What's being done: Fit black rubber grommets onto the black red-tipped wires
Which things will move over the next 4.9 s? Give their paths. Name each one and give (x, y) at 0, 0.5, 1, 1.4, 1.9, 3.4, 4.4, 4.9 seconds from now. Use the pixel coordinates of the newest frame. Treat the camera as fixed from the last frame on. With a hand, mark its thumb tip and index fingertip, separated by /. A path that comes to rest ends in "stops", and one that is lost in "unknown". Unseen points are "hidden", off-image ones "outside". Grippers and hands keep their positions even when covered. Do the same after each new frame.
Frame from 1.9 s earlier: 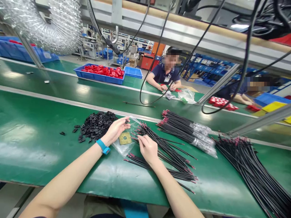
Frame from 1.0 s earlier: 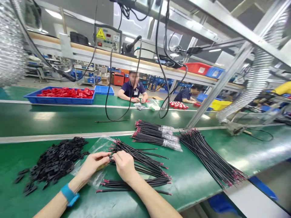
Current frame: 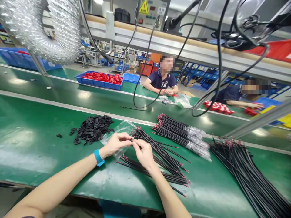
black red-tipped wire: (159, 162) (161, 161) (160, 158) (158, 157) (155, 156) hidden hidden hidden
black red-tipped wire: hidden hidden hidden hidden hidden (160, 163) (156, 160) (155, 160)
black rubber grommet: hidden hidden hidden hidden hidden (126, 129) (127, 135) (129, 139)
left hand: (132, 143)/(133, 141) (134, 145)/(135, 142) (132, 142)/(134, 137) (118, 123)/(119, 124) (115, 129)/(113, 130) (125, 129)/(126, 127) (128, 135)/(129, 133) (131, 141)/(130, 139)
right hand: (134, 142)/(130, 144) (135, 142)/(134, 149) (135, 142)/(134, 142) (136, 143)/(136, 144) (132, 144)/(133, 144) (132, 143)/(130, 141) (134, 142)/(132, 140) (134, 143)/(132, 146)

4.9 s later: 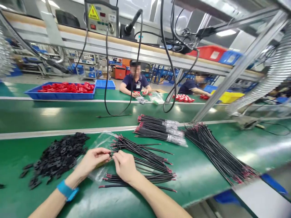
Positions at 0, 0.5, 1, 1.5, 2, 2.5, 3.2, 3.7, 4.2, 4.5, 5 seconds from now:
black red-tipped wire: (143, 167) (145, 169) (145, 169) (144, 168) (144, 167) (144, 165) (150, 159) hidden hidden hidden hidden
black rubber grommet: (111, 154) (114, 155) (115, 157) (114, 155) (115, 155) (113, 154) (123, 149) hidden hidden hidden hidden
left hand: (114, 156)/(114, 153) (113, 157)/(114, 155) (115, 159)/(116, 157) (115, 158)/(114, 154) (115, 159)/(115, 156) (109, 154)/(112, 145) (94, 147)/(94, 150) (98, 142)/(98, 140) (104, 146)/(106, 142) (101, 142)/(102, 138) (102, 144)/(104, 140)
right hand: (118, 157)/(117, 160) (116, 158)/(117, 160) (116, 157)/(117, 164) (116, 156)/(115, 161) (116, 156)/(117, 164) (116, 155)/(116, 158) (126, 152)/(126, 153) (116, 170)/(120, 166) (117, 158)/(117, 161) (117, 153)/(114, 153) (117, 152)/(113, 150)

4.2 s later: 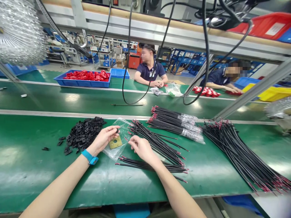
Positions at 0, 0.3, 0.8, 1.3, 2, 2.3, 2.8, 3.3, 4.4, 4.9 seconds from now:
black red-tipped wire: (158, 157) (155, 154) (154, 153) (155, 151) (156, 156) (154, 155) (154, 155) (155, 156) hidden hidden
black rubber grommet: (118, 130) (114, 126) (116, 129) (123, 135) (128, 142) (125, 138) (126, 140) (127, 141) hidden hidden
black red-tipped wire: hidden hidden hidden hidden hidden hidden hidden hidden (154, 162) (149, 157)
left hand: (118, 130)/(120, 128) (115, 127)/(116, 124) (116, 129)/(118, 126) (123, 135)/(125, 132) (126, 142)/(132, 140) (123, 138)/(125, 128) (125, 142)/(128, 130) (126, 143)/(129, 131) (105, 132)/(104, 132) (103, 132)/(103, 133)
right hand: (129, 143)/(129, 145) (129, 139)/(126, 138) (129, 138)/(126, 135) (132, 138)/(128, 137) (130, 141)/(130, 148) (129, 140)/(127, 140) (129, 140)/(128, 146) (129, 141)/(129, 148) (127, 152)/(129, 153) (123, 145)/(121, 145)

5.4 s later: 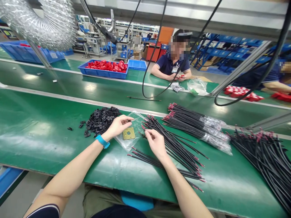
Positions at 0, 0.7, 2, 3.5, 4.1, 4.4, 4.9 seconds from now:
black rubber grommet: (132, 121) (140, 132) (141, 137) (147, 130) hidden hidden hidden
black red-tipped wire: hidden hidden hidden hidden (166, 169) (167, 158) (167, 156)
left hand: (132, 123)/(134, 120) (140, 133)/(141, 127) (142, 140)/(142, 138) (129, 122)/(129, 119) (120, 119)/(122, 118) (123, 119)/(125, 118) (130, 122)/(131, 120)
right hand: (146, 132)/(144, 132) (144, 135)/(142, 135) (142, 137)/(145, 145) (150, 131)/(149, 130) (138, 156)/(141, 155) (139, 136)/(138, 137) (140, 136)/(138, 135)

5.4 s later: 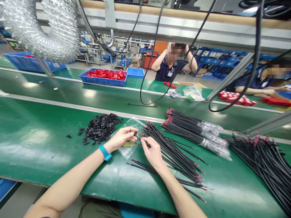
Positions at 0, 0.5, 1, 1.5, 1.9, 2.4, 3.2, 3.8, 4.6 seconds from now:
black red-tipped wire: (169, 163) (163, 154) (166, 160) (169, 163) (170, 163) (170, 163) (171, 162) (173, 160) hidden
black rubber grommet: (135, 133) (138, 136) (138, 140) (140, 140) (140, 138) (140, 142) (139, 139) (144, 138) hidden
left hand: (135, 133)/(137, 130) (140, 138)/(142, 133) (139, 141)/(145, 137) (140, 141)/(142, 133) (138, 139)/(139, 131) (139, 143)/(144, 133) (137, 142)/(142, 130) (123, 119)/(122, 119) (124, 130)/(121, 126)
right hand: (142, 140)/(139, 141) (141, 142)/(138, 140) (142, 140)/(140, 145) (142, 142)/(139, 142) (144, 141)/(140, 141) (143, 142)/(140, 148) (143, 141)/(140, 143) (147, 138)/(145, 136) (140, 170)/(143, 167)

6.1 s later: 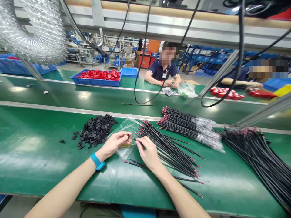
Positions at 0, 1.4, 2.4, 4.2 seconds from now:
black red-tipped wire: (165, 161) (166, 164) (166, 162) (174, 152)
black rubber grommet: (129, 136) (132, 142) (134, 144) hidden
left hand: (129, 137)/(132, 134) (133, 144)/(132, 141) (135, 147)/(134, 145) unknown
right hand: (138, 142)/(136, 141) (138, 144)/(135, 142) (136, 144)/(134, 149) (151, 134)/(151, 134)

